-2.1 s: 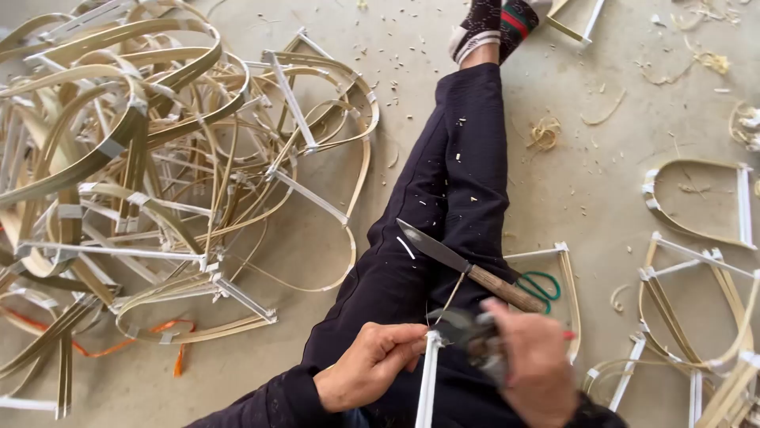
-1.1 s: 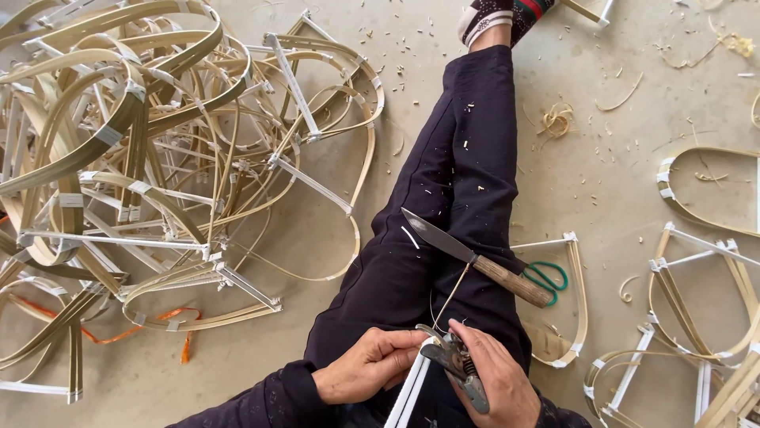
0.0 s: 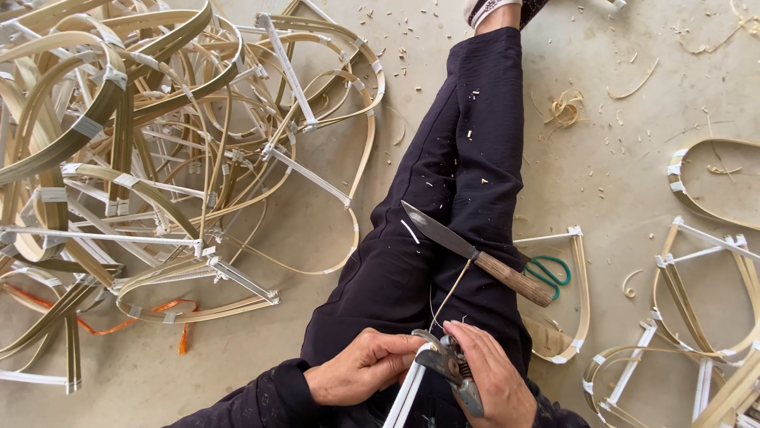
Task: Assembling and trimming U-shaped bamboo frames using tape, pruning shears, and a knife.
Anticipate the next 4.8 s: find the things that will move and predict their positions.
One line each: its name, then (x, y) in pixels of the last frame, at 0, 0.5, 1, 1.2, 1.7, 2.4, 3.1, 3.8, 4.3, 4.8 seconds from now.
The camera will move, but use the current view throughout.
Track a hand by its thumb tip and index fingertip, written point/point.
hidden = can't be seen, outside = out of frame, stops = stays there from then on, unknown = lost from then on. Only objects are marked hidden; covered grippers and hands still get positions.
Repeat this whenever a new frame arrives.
red-handled pruning shears: (455, 366) (436, 328) (429, 349) stops
wooden-handled knife: (476, 256) (476, 256) (467, 253) (456, 245) (581, 292) (486, 346) (445, 360) (486, 377) (494, 363) (478, 342)
U-shaped bamboo frame with white crossbar: (405, 390) (332, 345) (343, 314) (354, 310) (411, 244) (436, 286) (478, 331) (397, 339) (428, 349) (399, 311)
left hand: (413, 359)/(441, 344) (354, 287)/(372, 260) (351, 221)/(374, 220) (360, 225)/(377, 212) (306, 207)/(292, 163) (396, 335)/(413, 247) (411, 333)/(434, 325) (354, 360)/(373, 353) (368, 368)/(387, 362) (356, 342)/(375, 344)
right hand: (451, 370)/(453, 320) (424, 350)/(441, 311) (503, 270)/(503, 250) (431, 238)/(440, 205) (595, 261)/(582, 246) (472, 298)/(459, 273) (432, 347)/(423, 298) (480, 341)/(485, 290) (471, 330)/(461, 322) (479, 316)/(478, 273)

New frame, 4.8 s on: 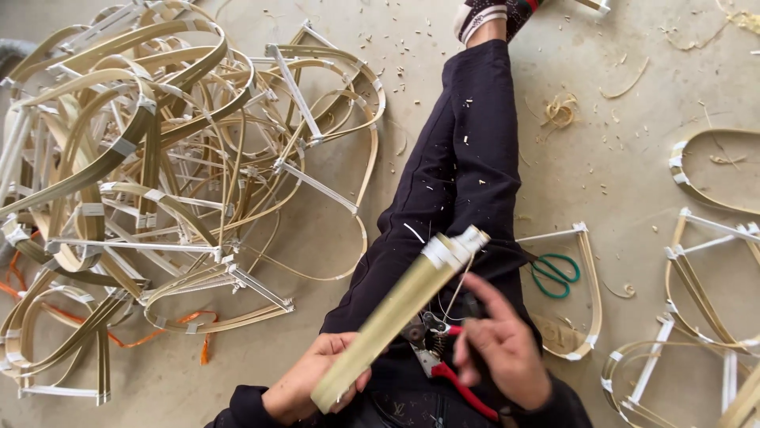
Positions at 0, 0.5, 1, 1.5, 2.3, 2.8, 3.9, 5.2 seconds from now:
wooden-handled knife: (477, 345) (458, 358) (498, 357) (606, 366) (503, 328) (384, 372) (411, 303) (419, 370)
U-shaped bamboo frame with white crossbar: (401, 319) (389, 281) (386, 281) (415, 265) (408, 311) (389, 250) (340, 134) hidden
left hand: (361, 350)/(379, 352) (396, 361)/(426, 341) (396, 368)/(427, 344) (342, 284)/(345, 249) (325, 289)/(347, 248) (324, 245)/(324, 205) (355, 256)/(325, 199) (169, 226)/(137, 188)
right hand: (477, 319)/(475, 278) (437, 364)/(464, 297) (487, 332)/(511, 279) (659, 309)/(704, 269) (482, 319)/(484, 266) (440, 409)/(415, 388) (429, 303)/(405, 243) (527, 271)/(536, 245)

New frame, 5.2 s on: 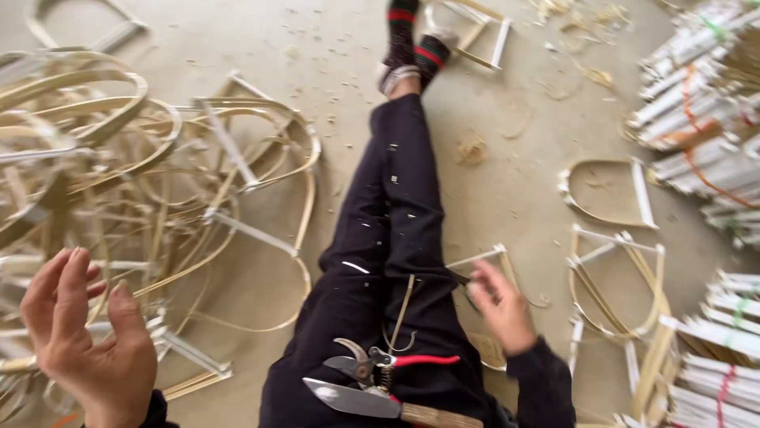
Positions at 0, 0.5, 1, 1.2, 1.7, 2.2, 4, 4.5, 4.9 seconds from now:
U-shaped bamboo frame with white crossbar: (481, 303) (540, 285) (499, 287) (426, 297) (302, 348) (280, 379) hidden outside outside
U-shaped bamboo frame with white crossbar: (615, 283) (615, 283) (615, 283) (615, 283) (615, 283) (615, 283) (558, 254) (402, 267) (375, 303)
left hand: (118, 291)/(84, 254) (230, 266)/(223, 237) (425, 363)/(446, 324) (345, 294)/(367, 288) (291, 258)/(306, 236) (308, 287)/(326, 270) (170, 247)/(143, 219) (357, 261)/(351, 228) (348, 259)/(339, 230)
right hand: (473, 295)/(477, 271) (571, 295)/(575, 293) (492, 277)/(491, 273) (464, 301)/(464, 284) (405, 405)/(393, 372) (397, 397)/(385, 344) (541, 300)/(546, 293) (471, 354)/(461, 343) (395, 415)/(387, 406)

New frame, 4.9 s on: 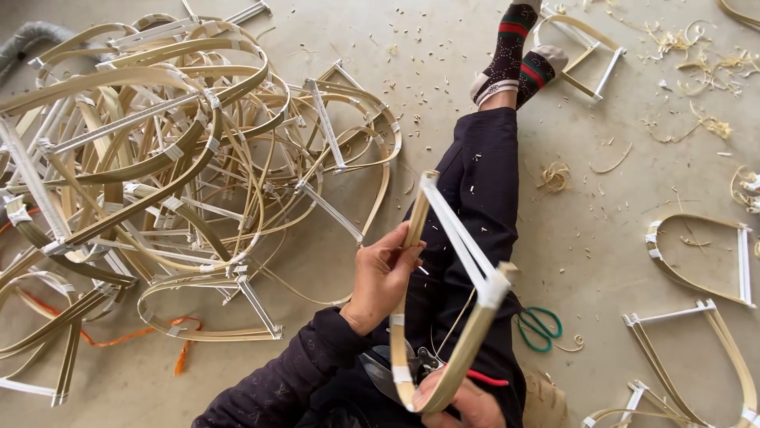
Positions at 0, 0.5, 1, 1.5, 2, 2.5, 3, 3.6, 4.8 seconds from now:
wooden-handled knife: (386, 378) (386, 378) (386, 378) (386, 378) (416, 403) (430, 397) (421, 382) (426, 378) (475, 382)
U-shaped bamboo frame with white crossbar: (449, 297) (466, 320) (462, 321) (482, 296) (419, 306) (433, 329) (457, 358) (462, 364) (443, 370)
left hand: (417, 249)/(414, 219) (422, 257)/(431, 229) (419, 257)/(429, 230) (411, 326)/(424, 305) (370, 343)/(384, 321) (375, 357)/(389, 350) (376, 370)/(391, 359) (377, 370)/(394, 360) (369, 385)/(388, 373)
right hand: (431, 413)/(426, 402) outside/(430, 423) (439, 426)/(435, 427) (449, 404)/(450, 380) (420, 396)/(414, 357) (429, 366)/(421, 320) (405, 368)/(396, 352) (410, 365)/(408, 345) (471, 351)/(462, 335)

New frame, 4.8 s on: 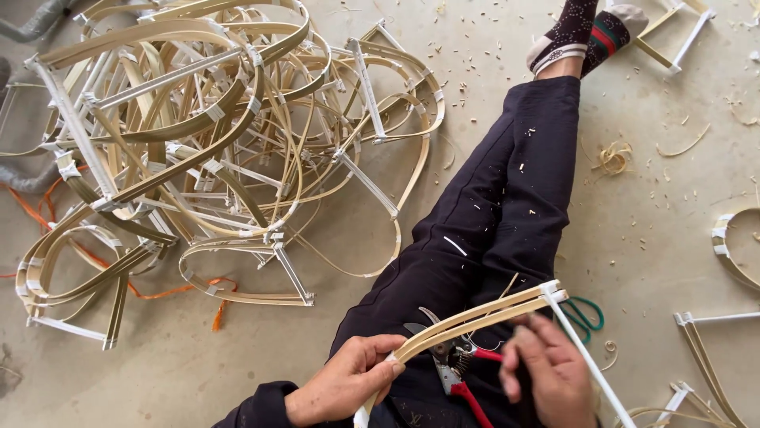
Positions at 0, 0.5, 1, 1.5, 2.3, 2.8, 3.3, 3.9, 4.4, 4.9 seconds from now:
red-handled pruning shears: (452, 359) (452, 359) (452, 359) (452, 359) (452, 359) (452, 359) (452, 359) (452, 359) (452, 359) (489, 361)
wooden-handled knife: (525, 380) (494, 372) (498, 380) (508, 376) (471, 361) stops
U-shaped bamboo frame with white crossbar: (487, 363) (491, 360) (485, 371) (491, 363) (479, 356) (488, 361) (490, 314) (520, 300) (511, 321) (408, 354)
left hand: (401, 365)/(420, 354) (401, 366)/(420, 357) (396, 367)/(414, 354) (391, 357)/(407, 338) (414, 373)/(439, 363) (428, 338)/(449, 323) (462, 220)/(477, 212) (493, 344)/(518, 296) (496, 336)/(536, 307) (459, 271)/(479, 259)
right hand: (508, 340)/(498, 321) (500, 340)/(498, 301) (493, 349)/(483, 320) (502, 335)/(493, 308) (488, 327)/(477, 311) (470, 323)/(461, 308) (482, 319)/(469, 297) (539, 270)/(526, 246) (536, 273)/(517, 255) (480, 360)/(477, 327)

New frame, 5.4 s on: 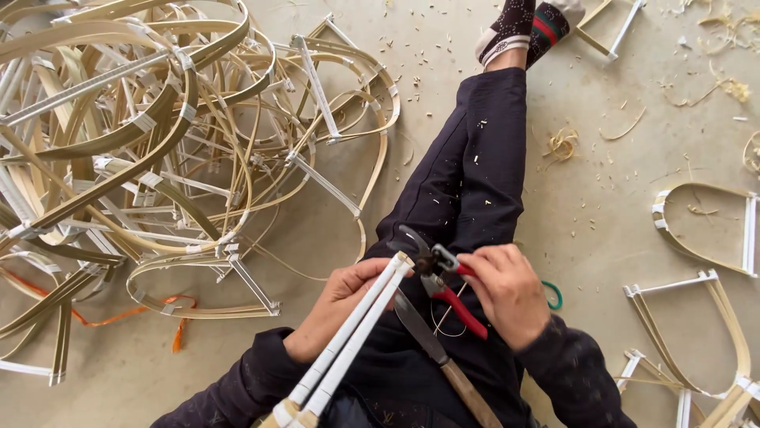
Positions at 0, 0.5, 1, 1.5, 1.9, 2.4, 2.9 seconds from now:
red-handled pruning shears: (442, 273) (438, 254) (449, 333) (469, 337) (475, 332) (563, 277) (531, 304)
U-shaped bamboo frame with white crossbar: (338, 351) (393, 359) (414, 366) (409, 370) (417, 375) (414, 299) (453, 336)
left hand: (385, 280)/(407, 270) (399, 306)/(421, 295) (414, 318)/(433, 312) (425, 326)/(447, 320) (431, 330)/(453, 322) (350, 283)/(361, 228) (446, 334)/(465, 299)
right hand: (465, 281)/(460, 260) (461, 287)/(463, 234) (479, 339)/(485, 294) (462, 361)/(463, 304) (461, 345)/(465, 309) (493, 295)/(484, 266) (459, 313)/(460, 288)

